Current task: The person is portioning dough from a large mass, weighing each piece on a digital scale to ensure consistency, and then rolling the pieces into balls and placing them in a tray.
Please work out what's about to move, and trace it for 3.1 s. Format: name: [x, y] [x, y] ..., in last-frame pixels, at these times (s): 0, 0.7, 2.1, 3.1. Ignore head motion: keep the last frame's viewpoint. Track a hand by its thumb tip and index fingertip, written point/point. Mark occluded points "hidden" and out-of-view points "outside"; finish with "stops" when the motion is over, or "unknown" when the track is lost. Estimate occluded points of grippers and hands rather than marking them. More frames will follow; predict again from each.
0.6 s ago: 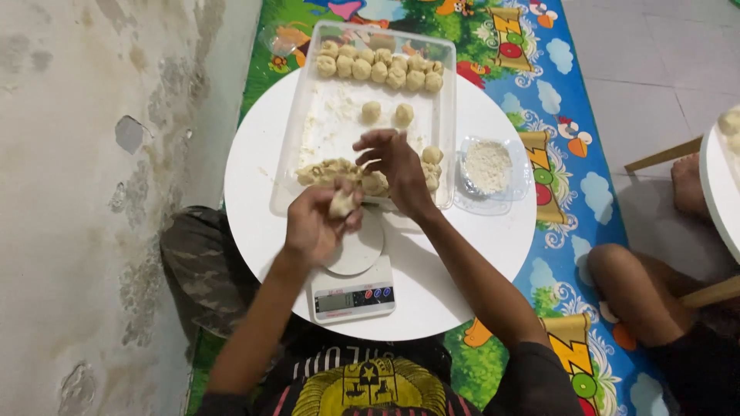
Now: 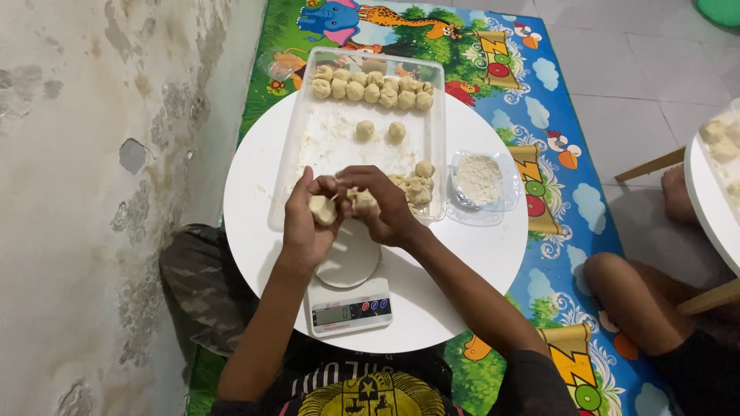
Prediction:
small pale dough ball: [323, 209] [337, 219] [341, 209] [328, 193]
left hand: [307, 167]/[331, 187] [331, 188]/[359, 204] [328, 201]/[358, 195] [303, 223]/[310, 197]
right hand: [355, 209]/[340, 182] [330, 244]/[327, 203] [334, 212]/[335, 196] [332, 209]/[319, 187]

